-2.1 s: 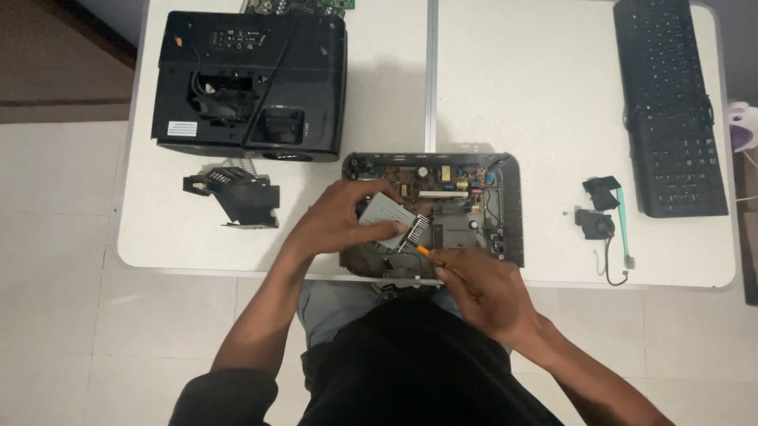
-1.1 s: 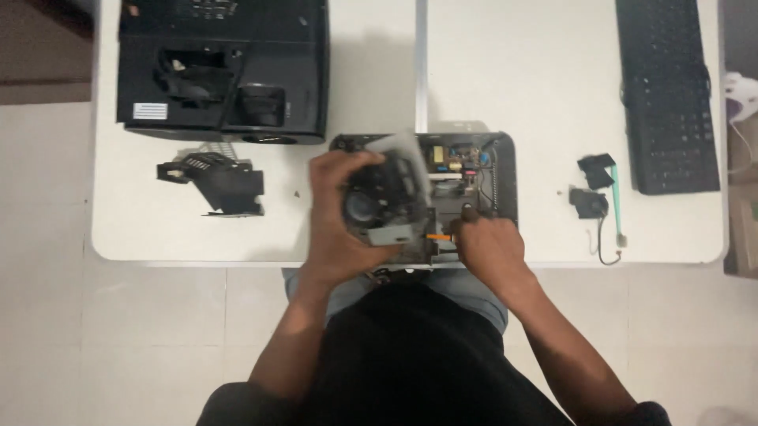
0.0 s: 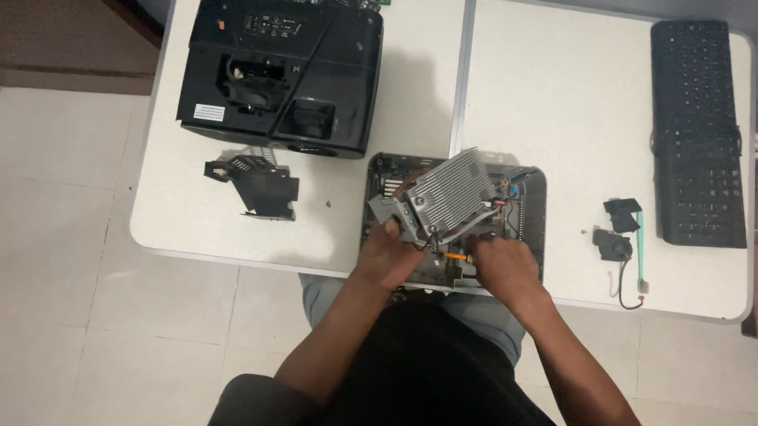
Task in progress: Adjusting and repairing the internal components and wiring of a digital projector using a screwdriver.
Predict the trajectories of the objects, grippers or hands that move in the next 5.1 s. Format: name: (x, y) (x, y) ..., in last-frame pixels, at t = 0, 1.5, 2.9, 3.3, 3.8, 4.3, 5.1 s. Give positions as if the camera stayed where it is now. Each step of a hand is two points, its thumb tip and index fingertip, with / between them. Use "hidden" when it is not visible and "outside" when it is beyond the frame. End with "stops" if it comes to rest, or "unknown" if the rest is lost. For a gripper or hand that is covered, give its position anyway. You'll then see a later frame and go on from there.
projector optical engine with silver heatsink: (436, 201) (425, 204) (460, 213) (447, 212) (442, 211) (448, 208) (455, 205)
orange screwdriver: (467, 258) (468, 249) (544, 274) (531, 282) (531, 278) (536, 274) (536, 284)
left hand: (395, 216)/(424, 165) (389, 192)/(407, 186) (471, 240)/(428, 182) (437, 214)/(418, 216) (435, 231)/(417, 212) (441, 231)/(423, 203) (446, 251)/(425, 206)
right hand: (483, 258)/(487, 260) (467, 260)/(477, 249) (504, 251)/(498, 246) (474, 272)/(479, 263) (484, 260)/(481, 249) (476, 248)/(479, 238) (474, 253)/(483, 245)

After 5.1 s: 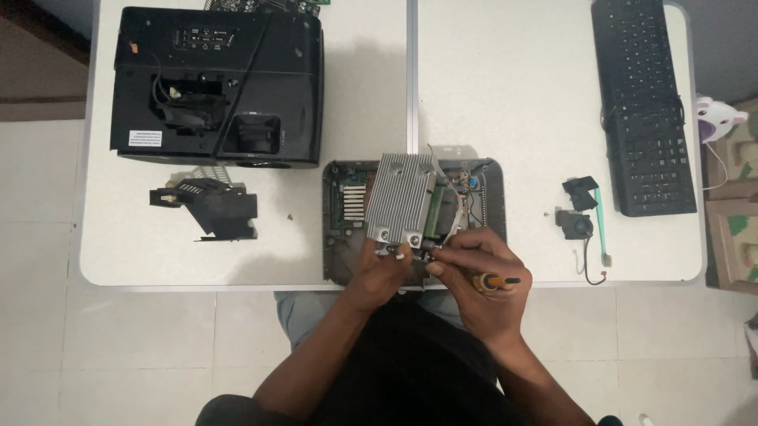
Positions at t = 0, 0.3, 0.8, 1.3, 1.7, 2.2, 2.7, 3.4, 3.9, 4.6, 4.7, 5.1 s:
projector optical engine with silver heatsink: (410, 208) (411, 212) (411, 214) (419, 217) (420, 217) (420, 220) (416, 215) (404, 209) (404, 212) (405, 215) (406, 216) (403, 222)
orange screwdriver: (490, 283) (488, 291) (489, 295) (494, 299) (484, 303) (466, 306) (467, 305) (473, 275) (469, 271) stops
left hand: (410, 253)/(385, 209) (421, 252)/(378, 180) (414, 254)/(375, 188) (422, 258)/(383, 181) (423, 255)/(384, 181) (418, 259)/(383, 189) (410, 247)/(382, 183) (388, 221)/(368, 187) (390, 227)/(364, 189) (393, 229)/(371, 187) (393, 230)/(373, 184) (412, 237)/(388, 187)
right hand: (428, 258)/(436, 249) (425, 264)/(437, 256) (428, 268)/(435, 261) (437, 264)/(443, 261) (440, 266)/(444, 264) (436, 266)/(443, 267) (439, 262)/(440, 261) (479, 281)/(482, 271) (473, 273)/(479, 272) (472, 272)/(477, 272) (470, 273)/(476, 272) (466, 276)/(472, 270)

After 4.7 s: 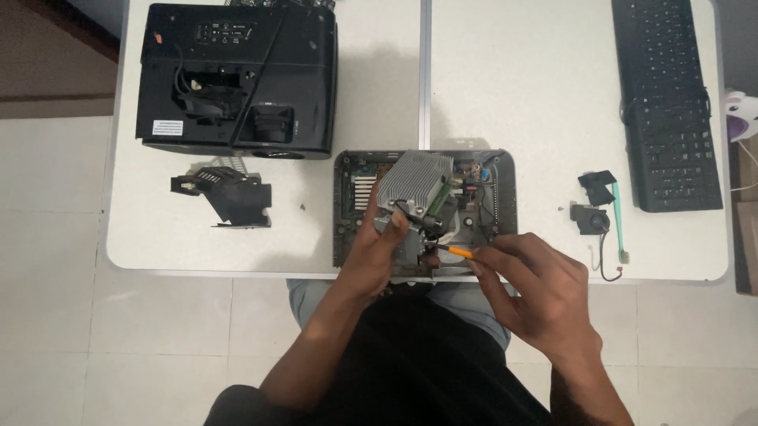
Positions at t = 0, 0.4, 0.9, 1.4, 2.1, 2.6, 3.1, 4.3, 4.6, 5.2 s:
projector optical engine with silver heatsink: (415, 204) (411, 207) (405, 211) (401, 212) (397, 214) (390, 217) (386, 220) (384, 222) (384, 222) (392, 215)
orange screwdriver: (473, 256) (472, 257) (470, 260) (464, 256) (453, 262) (441, 267) (437, 269) stops
left hand: (401, 216)/(383, 173) (418, 221)/(397, 174) (415, 220)/(399, 178) (418, 220)/(394, 183) (411, 223)/(391, 185) (399, 224)/(385, 194) (401, 228)/(382, 194) (403, 234)/(383, 198) (402, 232)/(379, 196) (418, 223)/(387, 183)
right hand: (476, 257)/(482, 256) (472, 262)/(478, 255) (472, 259)/(464, 253) (465, 257)/(463, 252) (457, 263)/(454, 259) (444, 274)/(439, 265) (445, 274)/(442, 268) (445, 277)/(428, 279) (444, 274)/(438, 263) (443, 270)/(424, 283)

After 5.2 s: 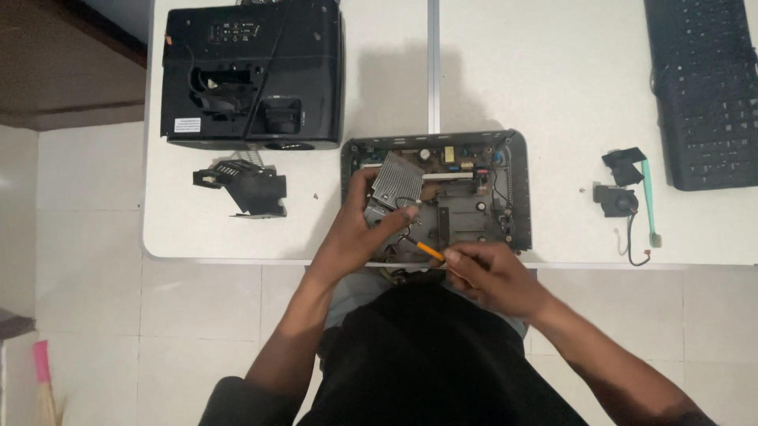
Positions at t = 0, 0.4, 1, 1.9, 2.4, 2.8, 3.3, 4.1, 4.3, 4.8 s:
projector optical engine with silver heatsink: (393, 199) (394, 198) (397, 203) (399, 206) (398, 202) (380, 192) (437, 256) (458, 278) (451, 267) (442, 261)
orange screwdriver: (443, 258) (441, 246) (446, 251) (446, 257) (441, 253) (498, 226) (508, 300) (526, 333) (528, 340) (491, 317)
left hand: (417, 205)/(390, 169) (412, 199)/(388, 171) (414, 205)/(397, 178) (413, 217)/(400, 186) (413, 202)/(388, 164) (320, 169)/(398, 171) (398, 258)/(438, 247) (411, 257)/(465, 257) (396, 247)/(474, 252) (385, 248)/(460, 236)
right hand: (450, 254)/(432, 268) (446, 250)/(431, 238) (459, 252)/(436, 247) (456, 256)/(434, 248) (451, 252)/(431, 244) (471, 243)/(482, 224) (459, 299)/(501, 283) (490, 321)/(498, 301) (527, 353)/(525, 324) (490, 324)/(491, 299)

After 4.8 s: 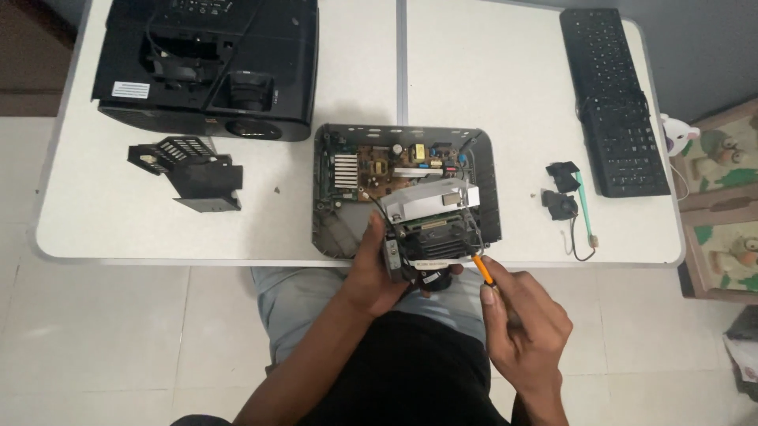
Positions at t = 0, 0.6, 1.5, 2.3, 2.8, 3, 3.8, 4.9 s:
projector optical engine with silver heatsink: (432, 231) (434, 233) (418, 241) (421, 235) (430, 241) (425, 239) (437, 238) (436, 242)
orange screwdriver: (489, 280) (482, 286) (466, 287) (481, 293) (501, 332) (496, 343) (530, 303) (513, 290)
left hand: (374, 214)/(447, 208) (380, 211)/(446, 210) (364, 198)/(449, 212) (379, 217)/(411, 205) (383, 220)/(431, 219) (383, 225)/(424, 219) (433, 277)/(429, 207) (427, 272)/(425, 215)
right hand: (488, 288)/(489, 261) (482, 298)/(481, 272) (473, 299)/(475, 274) (452, 290)/(490, 246) (460, 313)/(481, 293) (456, 318)/(474, 306) (482, 293)/(491, 306) (474, 287)/(476, 283)

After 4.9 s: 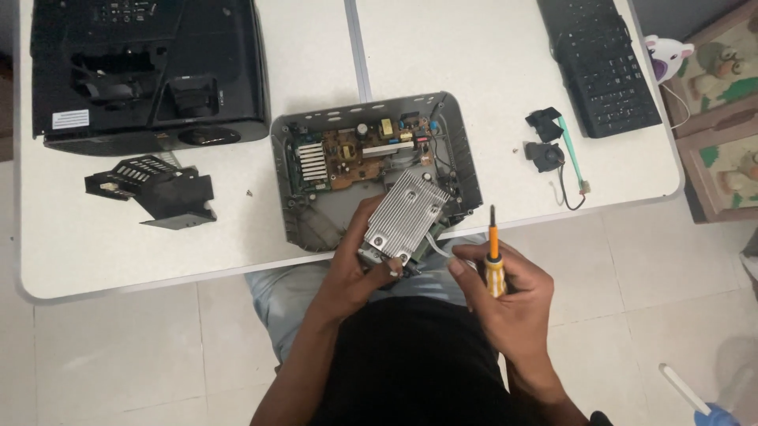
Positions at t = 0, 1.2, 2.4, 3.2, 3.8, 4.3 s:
orange screwdriver: (494, 258) (494, 252) (491, 250) (474, 257) (484, 252) (471, 254)
left hand: (400, 256)/(391, 195) (398, 248)/(386, 198) (401, 254)/(396, 205) (400, 251)/(403, 213) (369, 243)/(362, 209) (394, 245)/(395, 207)
right hand: (453, 262)/(455, 257) (468, 240)/(467, 248) (465, 239)/(465, 246) (441, 244)/(451, 241) (450, 249)/(459, 241) (447, 246)/(445, 244)

